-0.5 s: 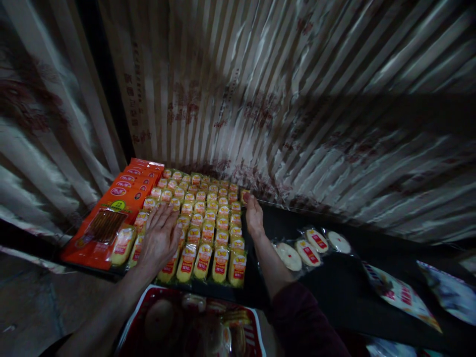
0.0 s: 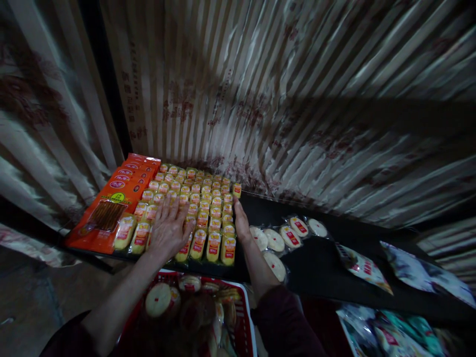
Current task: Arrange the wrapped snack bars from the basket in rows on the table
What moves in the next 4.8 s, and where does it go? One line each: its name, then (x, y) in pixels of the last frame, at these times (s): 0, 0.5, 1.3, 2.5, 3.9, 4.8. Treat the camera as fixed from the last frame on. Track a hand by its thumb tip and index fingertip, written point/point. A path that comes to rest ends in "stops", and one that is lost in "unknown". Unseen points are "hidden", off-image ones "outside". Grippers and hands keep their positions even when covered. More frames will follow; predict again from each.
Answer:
left hand: (192, 222)/(190, 204) (239, 264)/(244, 239) (230, 257)/(237, 234) (223, 294)/(230, 267) (205, 294)/(210, 263) (193, 290)/(193, 262)

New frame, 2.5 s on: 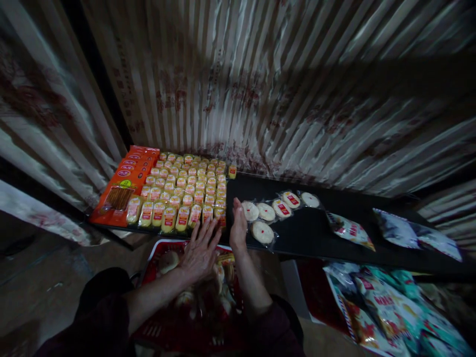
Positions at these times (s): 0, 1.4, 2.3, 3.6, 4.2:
left hand: (217, 251)/(222, 231) (204, 252)/(207, 230) (193, 250)/(192, 229) (186, 316)/(194, 293) (171, 322)/(172, 321)
right hand: (240, 208)/(237, 198) (221, 218)/(228, 208) (218, 240)/(220, 225) (210, 294)/(207, 285) (223, 282)/(222, 276)

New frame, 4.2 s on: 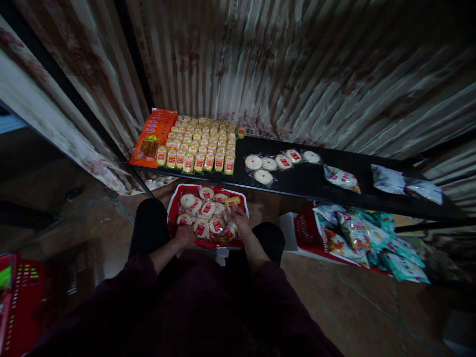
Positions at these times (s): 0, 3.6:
right hand: (231, 210)/(231, 208) (221, 221)/(219, 213)

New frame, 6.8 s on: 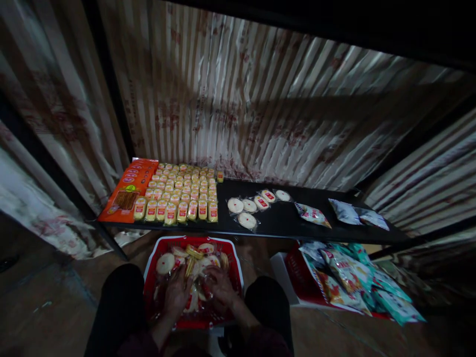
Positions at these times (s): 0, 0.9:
right hand: (206, 278)/(202, 276) (201, 269)/(196, 263)

